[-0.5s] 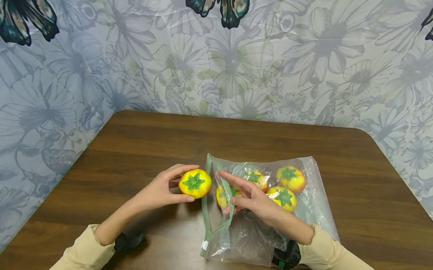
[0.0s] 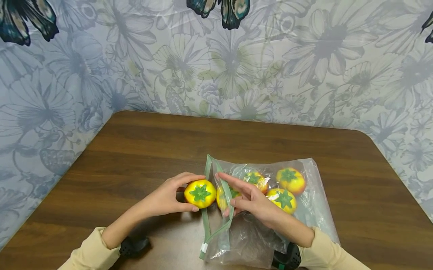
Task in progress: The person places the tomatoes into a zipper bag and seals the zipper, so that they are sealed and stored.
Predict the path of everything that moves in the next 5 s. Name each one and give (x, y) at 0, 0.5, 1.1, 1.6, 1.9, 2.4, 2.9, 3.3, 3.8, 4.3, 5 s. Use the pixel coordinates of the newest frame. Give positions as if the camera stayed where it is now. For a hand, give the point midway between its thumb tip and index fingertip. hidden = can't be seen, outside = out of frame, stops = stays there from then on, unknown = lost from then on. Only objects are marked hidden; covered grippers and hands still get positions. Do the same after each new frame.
yellow-red tomato: (200, 194) (203, 191) (205, 193) (204, 193) (204, 193) (206, 193) (211, 192) (214, 191) (219, 193) (224, 194) (227, 195)
yellow-red tomato: (229, 198) (230, 193) (232, 192) (232, 192) (232, 192) (233, 193) (238, 191) (241, 190) (247, 187) (254, 187) (258, 188)
yellow-red tomato: (255, 183) (255, 183) (255, 183) (255, 183) (255, 183) (255, 183) (260, 178) (264, 177) (267, 175) (271, 174) (273, 173)
yellow-red tomato: (291, 181) (291, 181) (291, 181) (291, 181) (291, 181) (291, 181) (291, 181) (291, 181) (291, 181) (299, 178) (302, 179)
left hand: (201, 194) (204, 191) (207, 192) (192, 186) (195, 189) (198, 192) (203, 192) (207, 192) (207, 193) (213, 194) (216, 196)

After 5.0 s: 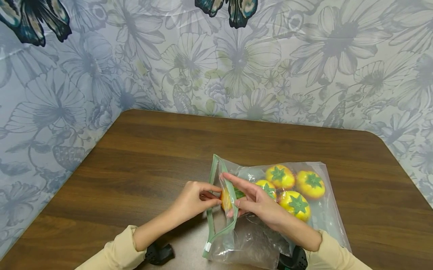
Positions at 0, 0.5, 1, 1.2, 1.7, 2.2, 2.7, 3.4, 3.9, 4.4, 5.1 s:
clear zipper bag with green seal: (275, 214) (275, 214) (274, 215) (273, 215) (273, 215) (271, 217) (270, 210) (257, 204) (252, 197) (237, 174) (242, 133)
yellow-red tomato: (233, 200) (230, 197) (230, 197) (230, 197) (230, 197) (230, 197) (236, 187) (222, 191) (221, 181) (221, 160) (213, 165)
yellow-red tomato: (265, 192) (261, 194) (261, 194) (261, 194) (261, 194) (261, 194) (263, 194) (251, 194) (248, 189) (244, 175) (238, 174)
yellow-red tomato: (280, 178) (277, 179) (277, 179) (277, 179) (277, 179) (277, 179) (276, 177) (273, 187) (273, 188) (272, 176) (255, 184)
yellow-red tomato: (311, 184) (309, 186) (309, 186) (309, 186) (309, 186) (309, 191) (309, 195) (302, 210) (296, 217) (283, 206) (224, 186)
yellow-red tomato: (295, 206) (295, 206) (295, 206) (295, 206) (295, 206) (295, 206) (291, 208) (276, 219) (266, 219) (252, 204) (202, 180)
left hand: (222, 199) (200, 204) (203, 259) (205, 257) (202, 254) (199, 250) (194, 235) (178, 195) (180, 171) (168, 134) (136, 82)
right hand: (228, 189) (228, 189) (226, 189) (225, 190) (227, 178) (217, 156) (233, 141) (244, 131) (253, 135) (280, 110) (343, 85)

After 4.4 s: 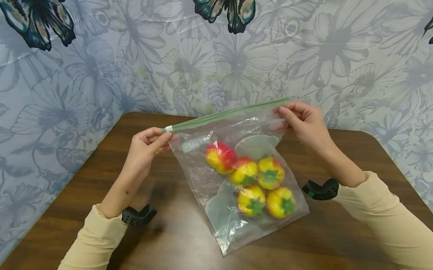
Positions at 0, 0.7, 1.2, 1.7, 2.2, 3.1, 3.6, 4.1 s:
clear zipper bag with green seal: (237, 173) (241, 132) (240, 152) (240, 153) (242, 153) (239, 152) (234, 153) (223, 147)
yellow-red tomato: (221, 157) (215, 159) (212, 178) (216, 179) (219, 179) (216, 180) (217, 182) (205, 173)
yellow-red tomato: (244, 173) (238, 170) (234, 192) (237, 193) (240, 192) (237, 191) (238, 193) (228, 186)
yellow-red tomato: (270, 173) (254, 180) (247, 208) (250, 210) (252, 207) (250, 207) (252, 208) (242, 201)
yellow-red tomato: (281, 203) (224, 184) (217, 210) (218, 211) (220, 210) (218, 210) (220, 212) (210, 205)
yellow-red tomato: (251, 201) (203, 177) (196, 201) (198, 202) (202, 201) (199, 201) (199, 204) (188, 197)
left hand: (169, 134) (141, 84) (151, 94) (161, 91) (167, 91) (160, 92) (156, 92) (140, 86)
right hand: (277, 111) (335, 87) (331, 97) (215, 79) (166, 90) (230, 87) (274, 89) (300, 86)

